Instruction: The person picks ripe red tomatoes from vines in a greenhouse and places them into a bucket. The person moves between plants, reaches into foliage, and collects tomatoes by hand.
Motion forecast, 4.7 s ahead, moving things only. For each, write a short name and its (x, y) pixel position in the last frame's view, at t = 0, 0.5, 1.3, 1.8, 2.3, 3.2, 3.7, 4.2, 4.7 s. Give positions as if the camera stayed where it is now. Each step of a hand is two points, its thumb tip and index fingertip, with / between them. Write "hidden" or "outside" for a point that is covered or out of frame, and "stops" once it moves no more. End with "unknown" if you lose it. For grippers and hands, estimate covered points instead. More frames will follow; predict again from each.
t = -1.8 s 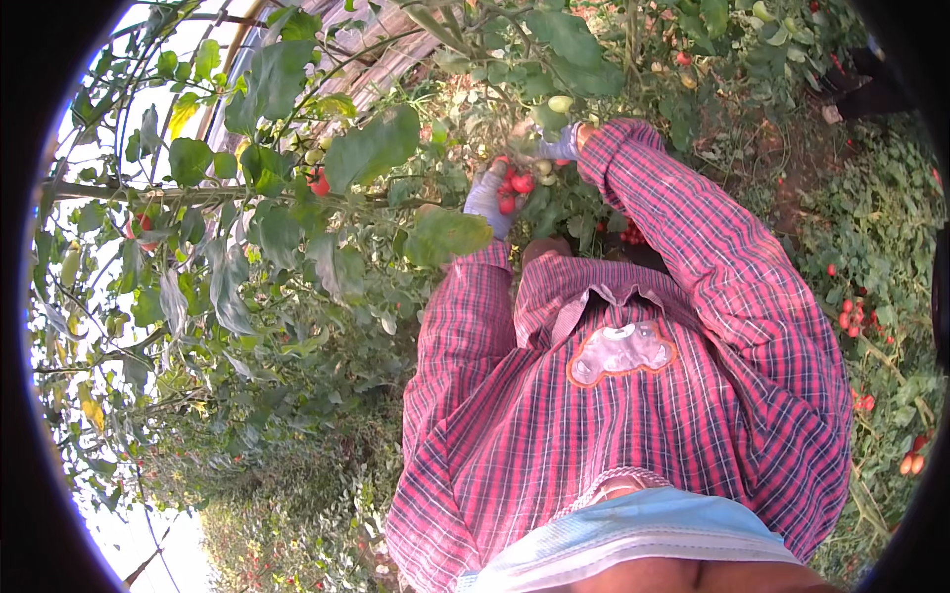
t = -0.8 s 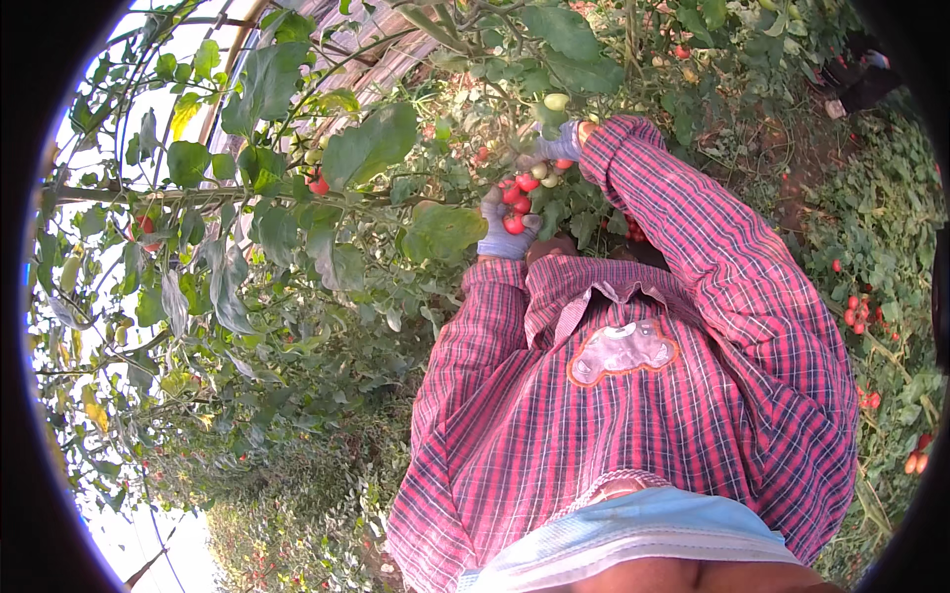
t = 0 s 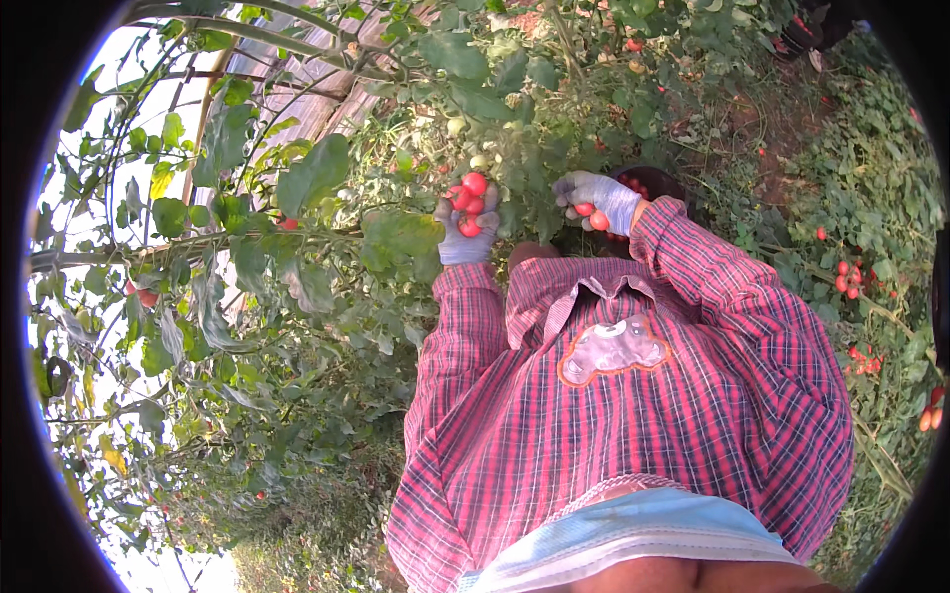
handful of red tomatoes: (469, 202) (458, 199) (456, 186) (459, 188) (468, 203) (503, 235) hidden hidden hidden
handful of orange-red tomatoes: (591, 216) (631, 229) (633, 202) hidden hidden hidden hidden hidden hidden
left hand: (438, 201)/(456, 181) (429, 198)/(446, 182) (427, 188)/(444, 169) (431, 188)/(453, 166) (436, 204)/(455, 183) (473, 227)/(498, 213) (596, 202)/(590, 198) (556, 207)/(559, 202) (389, 223)/(391, 212)
right hand: (568, 192)/(556, 188) (627, 189)/(616, 207) (635, 167)/(626, 177) (473, 164)/(465, 151) (480, 170)/(480, 172) (524, 170)/(513, 160) (664, 231)/(660, 226) (663, 245)/(663, 240) (672, 251)/(669, 248)

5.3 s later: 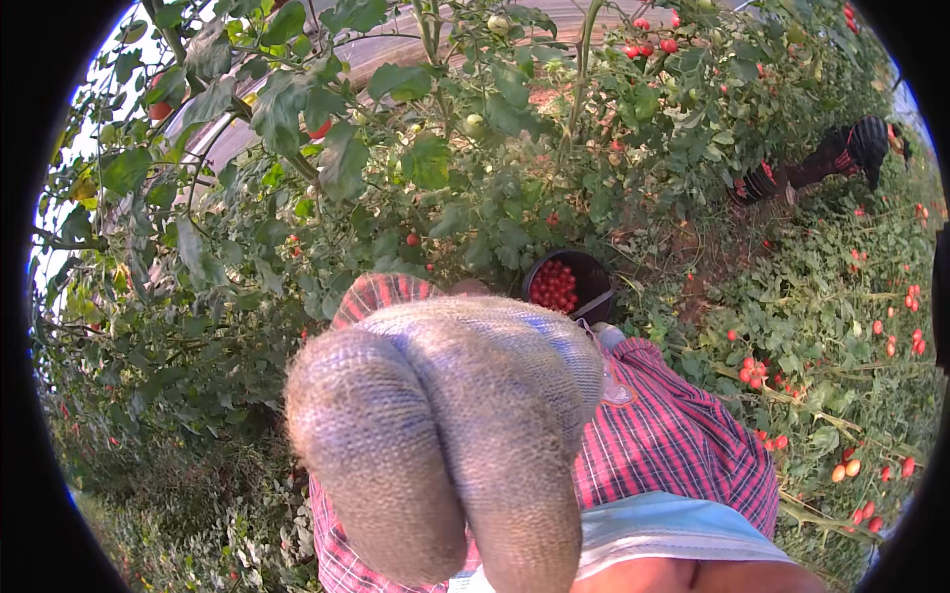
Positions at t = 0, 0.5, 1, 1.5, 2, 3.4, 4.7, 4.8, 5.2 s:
dark bucket of tomatoes: (570, 289) (570, 289) (570, 289) (570, 289) (570, 289) (570, 289) (685, 245) (687, 243) (673, 231)
left hand: (384, 570)/(420, 559) (507, 574)/(546, 555) (727, 357)/(740, 359) (605, 302)/(608, 304) (532, 295)/(534, 293) (547, 292)/(541, 296) (683, 207)/(669, 209) (685, 212)/(671, 213) (647, 233)/(638, 230)
right hand: (582, 336)/(584, 333) (593, 358)/(595, 358) (588, 368)/(588, 364) (577, 369)/(575, 363) (548, 358)/(545, 352) (726, 481)/(738, 480) (573, 514)/(575, 513) (571, 511)/(573, 511) (558, 441)/(560, 433)

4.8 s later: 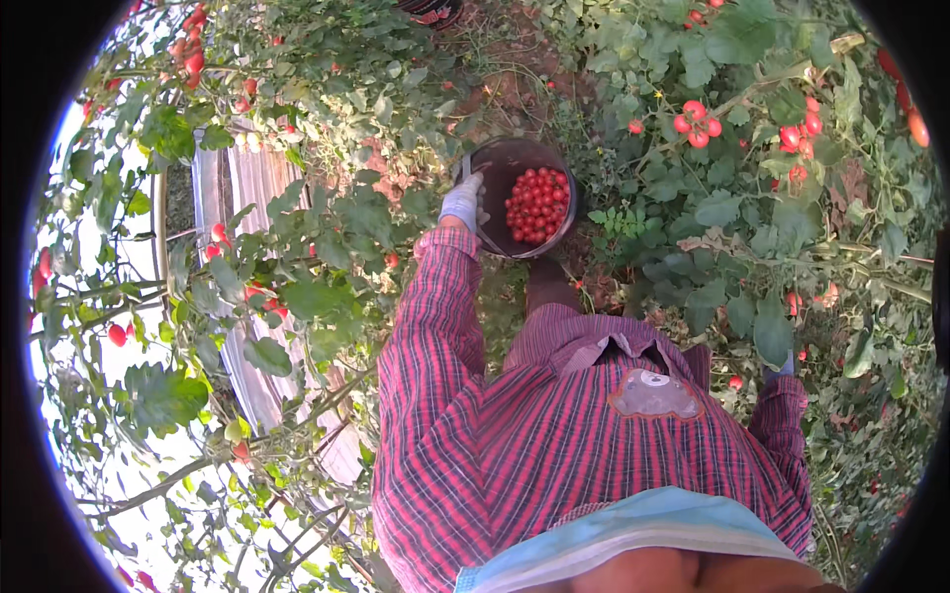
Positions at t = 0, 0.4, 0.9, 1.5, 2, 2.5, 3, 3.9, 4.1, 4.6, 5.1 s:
dark bucket of tomatoes: (520, 197) (506, 163) (508, 155) (537, 158) stops
bunch of red tomatoes: (696, 125) (696, 125) (696, 125) hidden hidden (716, 170) (707, 164) (681, 194) (676, 200) (641, 213) (685, 160)
handful of red tomatoes: hidden hidden hidden hidden hidden (697, 128) (681, 135) (651, 147) (665, 127) hidden hidden
left hand: (480, 175)/(483, 191) (505, 175)/(502, 181) (491, 158)/(476, 152) (691, 72)/(691, 61) (673, 109)/(677, 107) (708, 115)/(706, 118) (699, 119)/(689, 118) (690, 142)/(683, 145) (693, 114)/(687, 122) (678, 97)/(679, 100) (683, 110)/(680, 112)
right hand: (771, 334)/(773, 326) (694, 372)/(690, 360) (705, 167)/(731, 155) (683, 85)/(687, 80) (686, 119)/(682, 104) (718, 139)/(713, 124) (700, 130)/(693, 129) (688, 146)/(684, 137) (668, 167)/(659, 158) (641, 187)/(632, 179) (692, 133)/(690, 130)

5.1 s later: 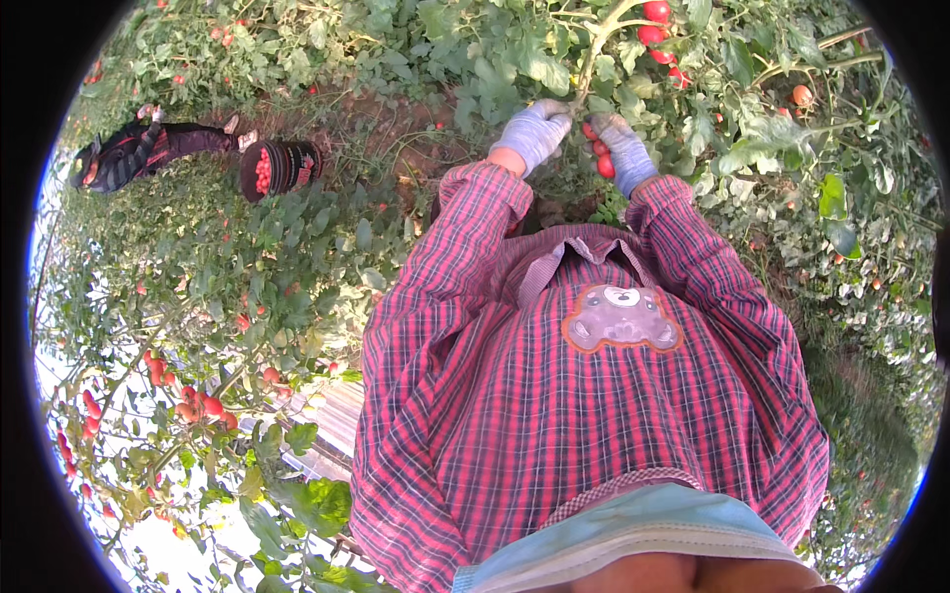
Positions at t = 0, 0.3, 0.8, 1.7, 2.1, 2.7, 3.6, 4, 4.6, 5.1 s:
small red tomato: (592, 152) (592, 152) (592, 152) (505, 112) (631, 135) (671, 225) (915, 282) hidden hidden hidden
left hand: (570, 119)/(568, 115) (568, 119)/(565, 116) (466, 196)/(471, 192) (468, 240)/(462, 236) (470, 209)/(468, 205) (503, 174)/(505, 166) (521, 193)/(526, 183) (531, 187)/(536, 179) (554, 209)/(555, 199) (738, 220)/(739, 217)
right hand: (590, 128)/(585, 122) (576, 109)/(572, 107) (585, 131)/(578, 140) (574, 142)/(577, 117) (593, 148)/(588, 137) (588, 200)/(586, 190) (737, 135)/(736, 120) (718, 139)/(715, 128) (764, 182)/(770, 180) (751, 193)/(750, 181)

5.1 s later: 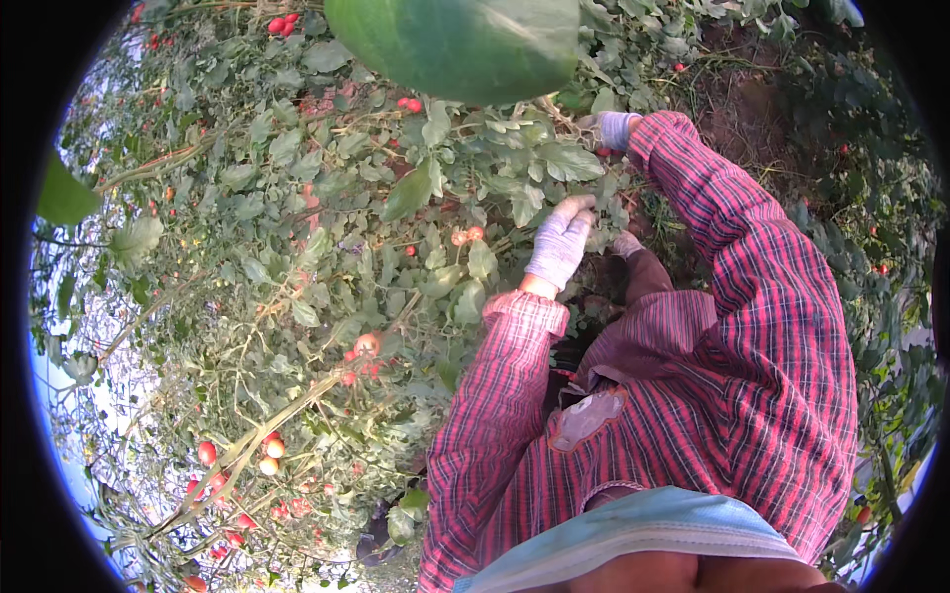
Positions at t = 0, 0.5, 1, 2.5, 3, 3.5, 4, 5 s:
few small red tomatoes: hidden hidden (574, 229) (579, 432) hidden hidden hidden hidden
vine branch with tomato cluster: hidden hidden hidden hidden (379, 330) (379, 330) (405, 324) (465, 369)
left hand: (588, 215)/(589, 203) (565, 220)/(564, 204) (573, 213)/(570, 209) (565, 429)/(562, 421) (549, 393)/(543, 394) (381, 362)/(380, 358) (380, 369)/(380, 364) (414, 391)/(405, 382)
right hand: (581, 144)/(569, 138) (576, 184)/(564, 179) (564, 165)/(556, 148) (571, 339)/(567, 335) (543, 352)/(534, 346) (393, 336)/(377, 322) (384, 216)/(380, 210) (456, 345)/(444, 341)

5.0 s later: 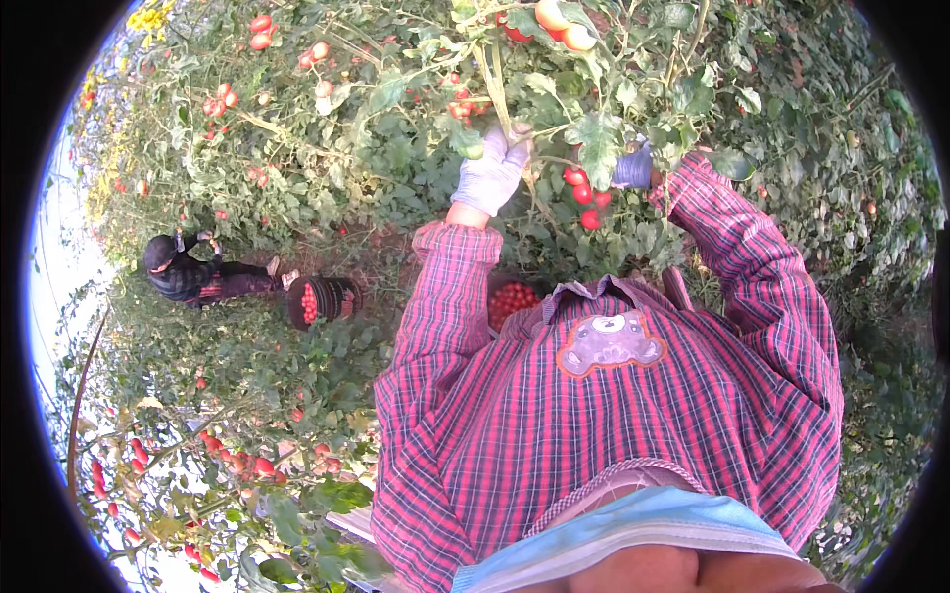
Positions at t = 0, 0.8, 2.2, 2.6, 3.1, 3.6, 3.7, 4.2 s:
few red tomatoes: hidden hidden hidden (626, 215) (627, 215) (619, 230) (617, 230) (609, 232)
left hand: (525, 145)/(522, 132) (573, 142)/(578, 149) (562, 151)/(568, 156) (564, 152)/(574, 156) stops
right hand: (586, 174)/(577, 160) (614, 173)/(602, 155) (614, 151)/(605, 126) (613, 190)/(599, 181) (612, 188)/(603, 181) (597, 204)/(594, 182) (597, 204)/(594, 177) (591, 203)/(593, 192)

